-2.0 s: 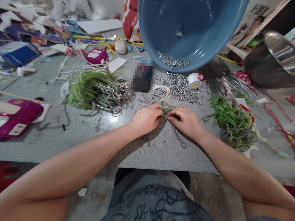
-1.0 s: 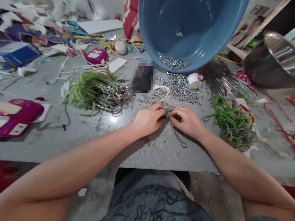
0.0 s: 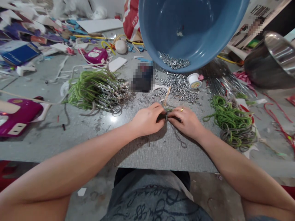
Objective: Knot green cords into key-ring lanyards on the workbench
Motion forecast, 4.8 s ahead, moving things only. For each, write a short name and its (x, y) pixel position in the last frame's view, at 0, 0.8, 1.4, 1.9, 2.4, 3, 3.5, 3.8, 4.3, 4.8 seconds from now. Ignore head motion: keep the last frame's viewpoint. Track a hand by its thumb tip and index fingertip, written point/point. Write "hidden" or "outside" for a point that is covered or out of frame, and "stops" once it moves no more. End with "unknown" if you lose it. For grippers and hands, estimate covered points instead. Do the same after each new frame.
left hand: (162, 119)/(163, 116) (162, 117)/(162, 120) (163, 119)/(163, 117) (162, 120)/(162, 118) (153, 113)/(160, 112) (155, 116)/(157, 117) (152, 116)/(156, 116) (148, 113)/(154, 112) (160, 118)/(162, 117) (163, 123)/(161, 120)
right hand: (169, 118)/(168, 119) (167, 117)/(167, 120) (174, 117)/(174, 120) (186, 112)/(186, 114) (180, 113)/(174, 110) (178, 113)/(175, 115) (184, 111)/(179, 112) (184, 112)/(177, 110) (170, 119)/(166, 118) (170, 119)/(166, 120)

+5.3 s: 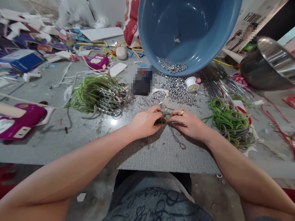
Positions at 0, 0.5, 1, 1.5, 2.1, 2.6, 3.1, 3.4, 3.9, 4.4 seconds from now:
left hand: (161, 124)/(162, 120) (160, 123)/(161, 122) (161, 123)/(160, 122) (160, 121)/(160, 120) (160, 121)/(160, 120) (160, 121)/(161, 119) (156, 114)/(160, 117) (158, 116)/(162, 120) (161, 116)/(161, 119) (161, 116)/(160, 120)
right hand: (172, 124)/(166, 124) (168, 125)/(168, 129) (167, 120)/(164, 121) (166, 120)/(166, 123) (167, 126)/(168, 114) (170, 135)/(166, 111) (155, 142)/(146, 141) (160, 128)/(162, 134) (171, 114)/(170, 115) (162, 124)/(163, 123)

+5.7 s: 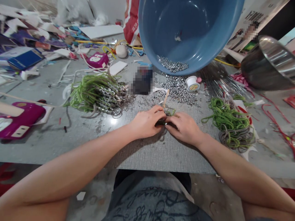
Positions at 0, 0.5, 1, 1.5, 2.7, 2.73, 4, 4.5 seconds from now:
left hand: (160, 125)/(163, 120) (160, 121)/(160, 122) (162, 122)/(160, 122) (159, 120)/(159, 116) (161, 121)/(160, 114) (161, 122)/(161, 113) (160, 116)/(158, 101) (166, 125)/(158, 105)
right hand: (166, 125)/(166, 123) (167, 124)/(166, 121) (168, 121)/(165, 120) (164, 123)/(167, 112) (165, 125)/(168, 108) (165, 126)/(168, 108) (175, 114)/(172, 106) (168, 119)/(173, 107)

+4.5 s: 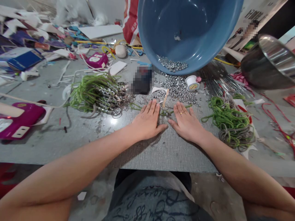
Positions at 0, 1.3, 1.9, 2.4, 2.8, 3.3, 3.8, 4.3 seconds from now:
left hand: (166, 125)/(158, 105) (158, 125)/(155, 127) (159, 117)/(163, 110) (156, 118)/(156, 118) (156, 120)/(155, 119) (162, 121)/(157, 118) (156, 123)/(154, 125) (162, 122)/(155, 122)
right hand: (168, 119)/(173, 106) (170, 123)/(172, 126) (169, 117)/(167, 113) (172, 118)/(172, 121) (176, 123)/(177, 126) (166, 120)/(169, 116) (168, 120)/(169, 122) (168, 120)/(170, 123)

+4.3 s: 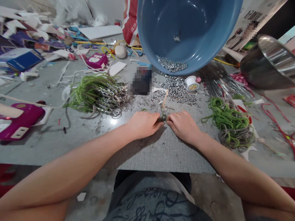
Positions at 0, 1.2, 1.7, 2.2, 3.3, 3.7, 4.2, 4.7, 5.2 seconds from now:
small silver metal bead: hidden hidden hidden hidden hidden hidden hidden (169, 106) (163, 123)
left hand: (161, 122)/(155, 122) (154, 125)/(152, 126) (160, 122)/(155, 118) (156, 122)/(153, 123) (144, 112)/(143, 112) (147, 110)/(148, 110) (156, 106)/(158, 108) (155, 114)/(157, 116) (158, 120)/(160, 121)
right hand: (167, 121)/(169, 123) (171, 126)/(172, 128) (166, 124)/(171, 121) (172, 124)/(173, 126) (181, 111)/(186, 114) (185, 105)/(183, 108) (177, 93)/(177, 93) (170, 107)/(168, 107) (162, 124)/(165, 126)

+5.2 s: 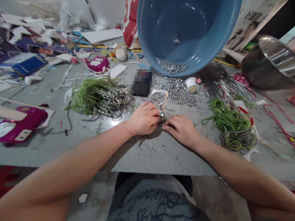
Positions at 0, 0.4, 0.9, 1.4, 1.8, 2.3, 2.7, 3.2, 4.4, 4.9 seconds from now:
green and grey cord lanyard: (163, 118) (163, 118) (166, 120) (170, 120) (170, 119) (169, 118) (168, 117) stops
left hand: (158, 122)/(160, 122) (158, 122)/(161, 122) (155, 115)/(156, 117) (167, 124)/(162, 122) (172, 130)/(167, 125) (165, 121)/(164, 126) (165, 120)/(163, 127) (164, 121)/(164, 124) (166, 119)/(161, 122) (160, 124)/(158, 125)
right hand: (162, 126)/(166, 128) (162, 126)/(166, 127) (182, 124)/(183, 124) (176, 116)/(179, 118) (172, 114)/(175, 117) (175, 119)/(168, 111) (169, 122)/(164, 123) (170, 120)/(166, 121) (170, 121)/(163, 120) (168, 123)/(169, 125)

